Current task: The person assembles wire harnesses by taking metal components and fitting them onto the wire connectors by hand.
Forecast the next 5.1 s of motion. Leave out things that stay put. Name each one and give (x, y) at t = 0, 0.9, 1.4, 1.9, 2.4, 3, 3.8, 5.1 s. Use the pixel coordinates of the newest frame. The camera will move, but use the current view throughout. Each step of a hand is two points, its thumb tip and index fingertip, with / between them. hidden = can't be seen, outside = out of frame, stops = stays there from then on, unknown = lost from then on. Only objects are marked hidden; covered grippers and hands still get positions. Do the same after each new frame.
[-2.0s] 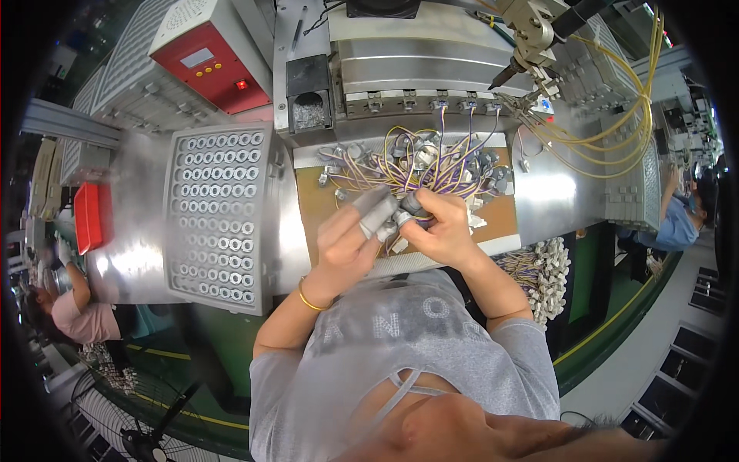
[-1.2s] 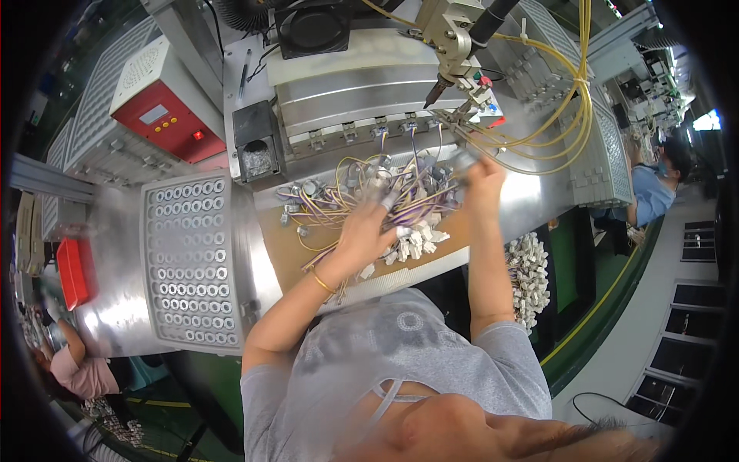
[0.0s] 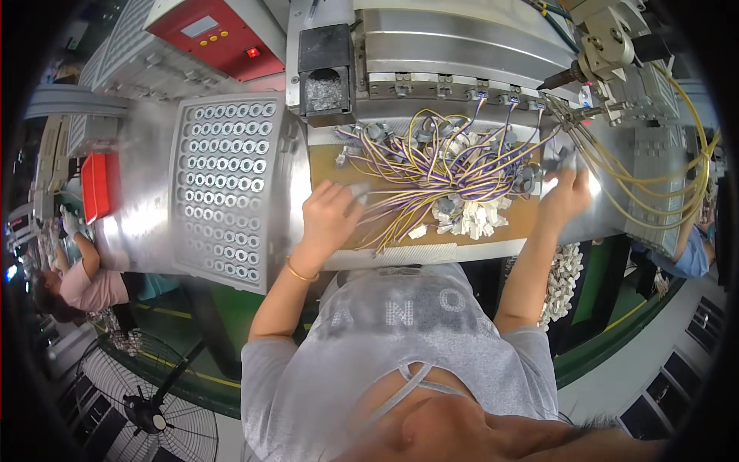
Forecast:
yellow and purple wire harness: hidden (367, 169) (364, 165) (364, 180) (375, 200) (386, 202) (420, 135) (406, 127)
round metal component: hidden hidden (190, 256) (215, 261) (349, 207) (368, 200) (402, 100) (398, 89)
left hand: (360, 201)/(367, 189) (210, 212)/(202, 209) (201, 249)/(189, 248) (223, 256)/(209, 251) (354, 209)/(352, 178) (363, 200)/(367, 182) (335, 160)/(338, 149) (365, 216)/(370, 199)
right hand: (559, 158)/(558, 150) (385, 177)/(381, 172) (384, 180)/(378, 171) (381, 188)/(382, 187) (379, 199)/(380, 199) (383, 205)/(387, 205) (419, 108)/(422, 116) (408, 180)/(406, 166)

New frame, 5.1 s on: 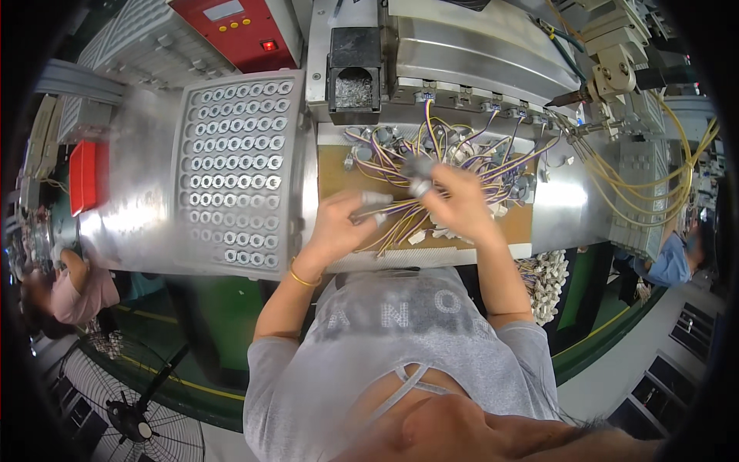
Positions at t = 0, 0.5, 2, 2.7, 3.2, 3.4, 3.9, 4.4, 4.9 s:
yellow and purple wire harness: hidden (408, 209) (411, 203) (418, 204) (479, 160) (464, 146) (468, 154) (461, 135) (461, 135)
round metal component: hidden hidden (391, 204) (405, 201) (480, 132) (469, 115) (469, 119) (467, 103) (467, 103)
left hand: (376, 217)/(382, 201) (363, 217)/(361, 185) (381, 209)/(379, 178) (384, 200)/(389, 182) (383, 187)/(389, 160) (378, 195)/(385, 178) (389, 197)/(396, 182) (352, 203)/(356, 187) (379, 196)/(381, 179)
right hand: (424, 184)/(422, 170) (428, 210)/(422, 193) (406, 203)/(409, 201) (408, 210)/(410, 206) (464, 137)/(458, 132) (471, 118)/(470, 123) (492, 121)/(485, 121) (571, 139)/(579, 133) (568, 143)/(578, 131)

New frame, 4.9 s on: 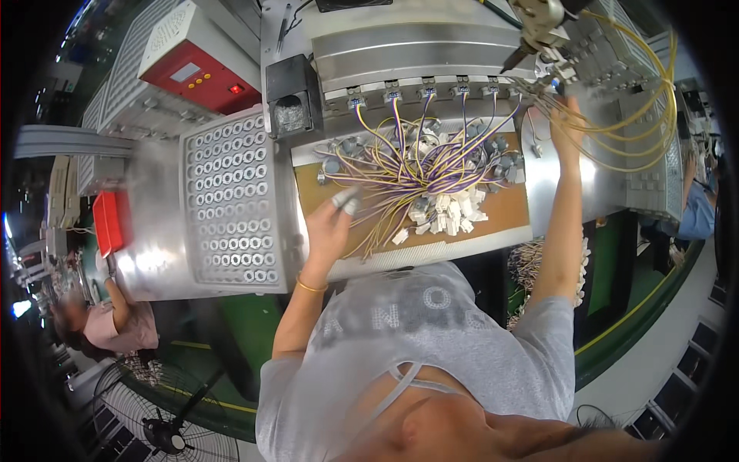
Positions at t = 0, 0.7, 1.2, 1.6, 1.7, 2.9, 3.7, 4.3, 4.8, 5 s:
yellow and purple wire harness: hidden (347, 214) (352, 198) (347, 202) (348, 204) (354, 212) (363, 205) (444, 141) (436, 132) (436, 126)
round metal component: hidden hidden hidden (242, 279) (235, 279) (333, 213) (342, 199) (437, 106) (429, 96) (430, 93)
left hand: (353, 204)/(352, 188) (320, 223)/(323, 208) (250, 262)/(240, 258) (249, 278)/(238, 275) (245, 275)/(235, 269) (338, 220)/(335, 195) (335, 202)/(342, 184) (336, 203)/(340, 184) (385, 212)/(385, 203) (374, 220)/(377, 209)
right hand: (548, 110)/(556, 95) (368, 224)/(366, 210) (357, 203)/(350, 191) (346, 210)/(352, 201) (347, 212)/(355, 203) (359, 212)/(363, 206) (362, 210)/(364, 204) (452, 109)/(447, 112) (444, 99)/(434, 103) (454, 122)/(453, 123)

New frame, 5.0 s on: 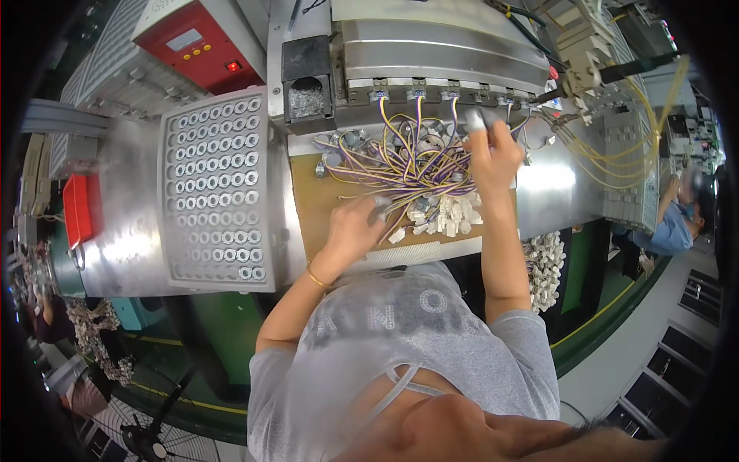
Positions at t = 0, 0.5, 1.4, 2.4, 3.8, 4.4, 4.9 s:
yellow and purple wire harness: hidden (355, 202) (335, 238) (368, 203) (393, 202) (486, 146) (482, 135)
round metal component: hidden hidden (299, 245) (267, 218) (371, 195) (498, 116) (492, 107)
left hand: (375, 215)/(379, 205) (345, 218)/(340, 197) (297, 240)/(293, 226) (265, 218)/(259, 196) (357, 193)/(367, 174) (335, 198)/(338, 180) (333, 197)/(327, 173)
right hand: (470, 125)/(468, 126) (367, 202)/(363, 191) (359, 243)/(363, 230) (373, 208)/(371, 205) (392, 198)/(384, 194) (495, 114)/(495, 122) (499, 116)/(491, 122)

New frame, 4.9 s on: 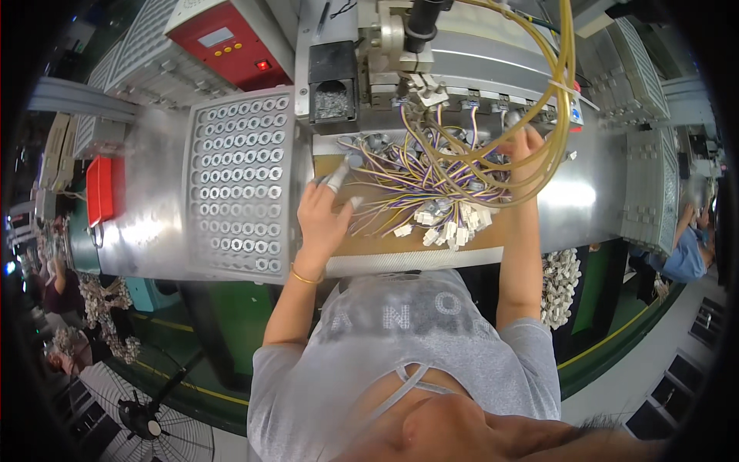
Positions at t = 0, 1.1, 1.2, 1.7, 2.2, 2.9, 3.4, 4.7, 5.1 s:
yellow and purple wire harness: hidden (369, 215) (368, 215) (386, 218) (398, 223) (411, 224) (459, 206) (525, 140) hidden
round metal component: hidden (209, 251) (212, 233) (365, 217) (382, 221) (398, 222) (450, 197) (528, 111) hidden
left hand: (351, 197)/(346, 174) (218, 240)/(203, 236) (223, 228)/(211, 217) (365, 223)/(364, 193) (380, 227)/(381, 202) (388, 227)/(391, 206) (415, 210)/(421, 184) (361, 221)/(364, 204) (338, 226)/(342, 211)
right hand: (517, 127)/(509, 132) (388, 218)/(382, 212) (383, 215)/(382, 211) (394, 216)/(393, 217) (400, 224)/(416, 224) (408, 226)/(416, 228) (460, 197)/(453, 182) (422, 209)/(420, 192) (400, 226)/(392, 212)

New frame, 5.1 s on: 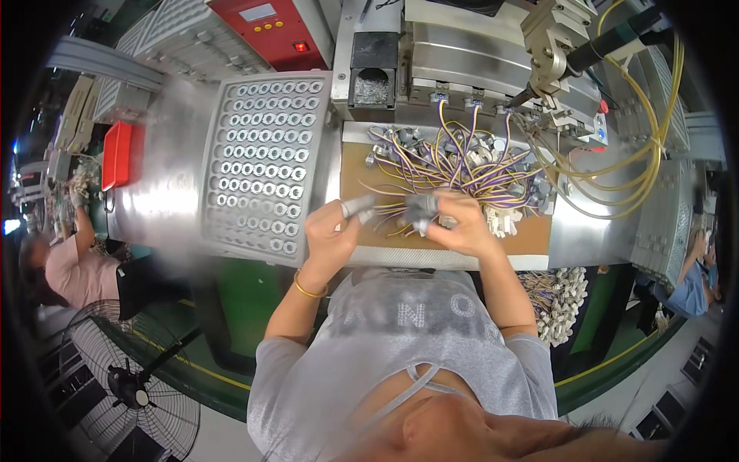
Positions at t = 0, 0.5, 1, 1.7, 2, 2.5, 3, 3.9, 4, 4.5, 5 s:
yellow and purple wire harness: (406, 211) (421, 213) (422, 207) (424, 213) (427, 213) (434, 216) (447, 191) (547, 175) (548, 175) (548, 172) hidden
round metal component: hidden hidden (261, 204) (404, 211) (406, 212) (418, 211) (435, 182) (572, 155) (573, 156) (569, 146) hidden
left hand: (363, 214)/(369, 200) (293, 210)/(281, 201) (270, 208)/(259, 190) (402, 221)/(405, 190) (404, 226)/(408, 193) (410, 216)/(417, 196) (439, 224)/(443, 200) (449, 222)/(450, 201) (448, 222)/(449, 201) (448, 224)/(446, 208) (355, 182)/(356, 165)
right hand: (425, 222)/(419, 206) (441, 219)/(448, 221) (430, 214)/(428, 210) (425, 212)/(430, 212) (427, 213)/(432, 214) (426, 220)/(431, 217) (425, 205)/(426, 191) (569, 156)/(571, 166) (569, 157)/(571, 163) (575, 143)/(567, 143) (579, 185)/(575, 179)

